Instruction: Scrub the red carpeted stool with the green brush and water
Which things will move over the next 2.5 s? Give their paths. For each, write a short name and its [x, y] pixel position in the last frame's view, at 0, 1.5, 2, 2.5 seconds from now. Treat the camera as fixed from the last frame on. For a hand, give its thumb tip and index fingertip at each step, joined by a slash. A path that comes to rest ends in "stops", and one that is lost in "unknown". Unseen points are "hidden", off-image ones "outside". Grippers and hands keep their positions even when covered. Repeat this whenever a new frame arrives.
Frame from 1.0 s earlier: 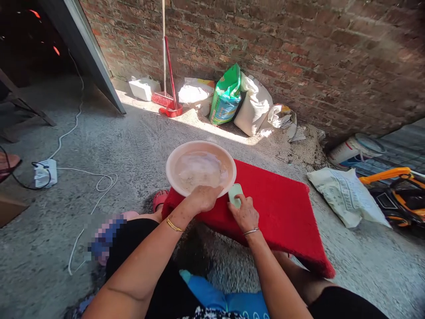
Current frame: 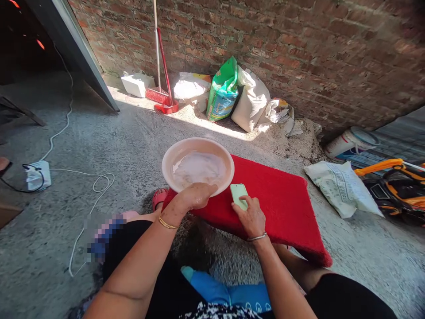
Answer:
green scrub brush: [240, 196] [266, 203] [246, 212] [260, 216]
left hand: [206, 196]/[215, 193] [212, 201]/[217, 187] stops
right hand: [232, 204]/[236, 200] [261, 212]/[265, 208] [247, 220]/[249, 214] [258, 224]/[261, 219]

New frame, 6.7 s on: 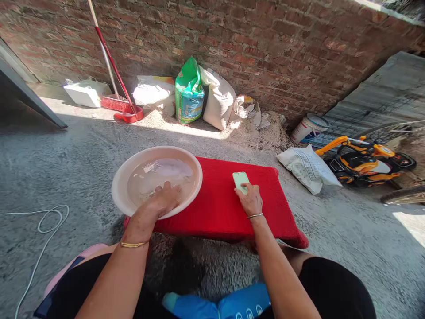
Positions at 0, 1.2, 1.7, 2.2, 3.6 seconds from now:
green scrub brush: [241, 183] [217, 166] [228, 158] [285, 172] [271, 173]
right hand: [237, 190]/[241, 186] [213, 172]/[218, 168] [225, 163]/[229, 161] [279, 172]/[280, 172] [257, 176]/[261, 176]

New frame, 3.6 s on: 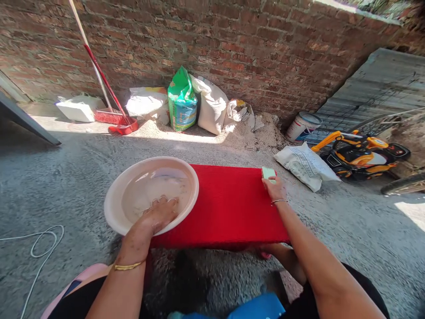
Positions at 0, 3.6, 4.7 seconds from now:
green scrub brush: [269, 175] [269, 208] [186, 241]
pink plastic basin: [151, 196] [162, 192] [164, 192]
right hand: [255, 179]/[259, 178] [265, 216]/[270, 214] [189, 255]/[188, 244]

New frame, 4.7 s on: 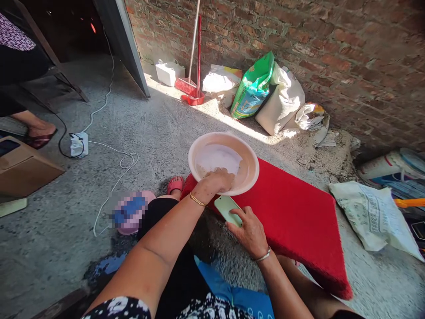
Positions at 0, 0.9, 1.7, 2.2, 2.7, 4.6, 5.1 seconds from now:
green scrub brush: [228, 210] [257, 204] [247, 202] [268, 209] [290, 217] [286, 250] [318, 269]
pink plastic basin: [224, 163] [224, 163] [229, 164] [229, 164] [222, 161] hidden [217, 157]
right hand: [228, 221]/[229, 213] [251, 208]/[258, 210] [237, 199]/[246, 208] unknown

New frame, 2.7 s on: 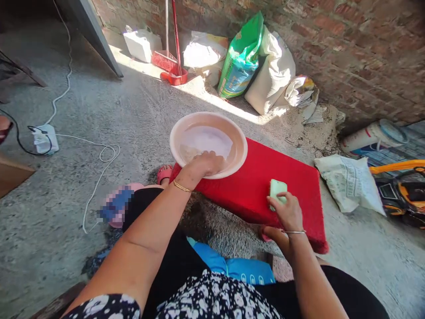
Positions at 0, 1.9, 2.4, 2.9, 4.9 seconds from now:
green scrub brush: [278, 193] [274, 223] [302, 235] [257, 220] [267, 206]
right hand: [259, 193]/[267, 194] [263, 228]/[273, 228] [288, 234]/[298, 242] [250, 223]/[255, 223] [257, 210]/[264, 207]

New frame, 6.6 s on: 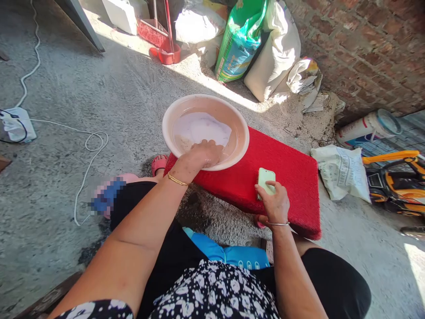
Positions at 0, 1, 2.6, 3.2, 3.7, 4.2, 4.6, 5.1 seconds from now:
green scrub brush: [266, 183] [289, 199] [278, 206] [295, 213] [285, 187] [306, 192] [248, 165] [311, 195]
right hand: [256, 183]/[264, 184] [278, 200]/[283, 199] [269, 210]/[277, 211] [285, 214]/[292, 220] [275, 191]/[281, 190] [297, 192]/[303, 193] [243, 173]/[247, 166] [302, 195]/[307, 197]

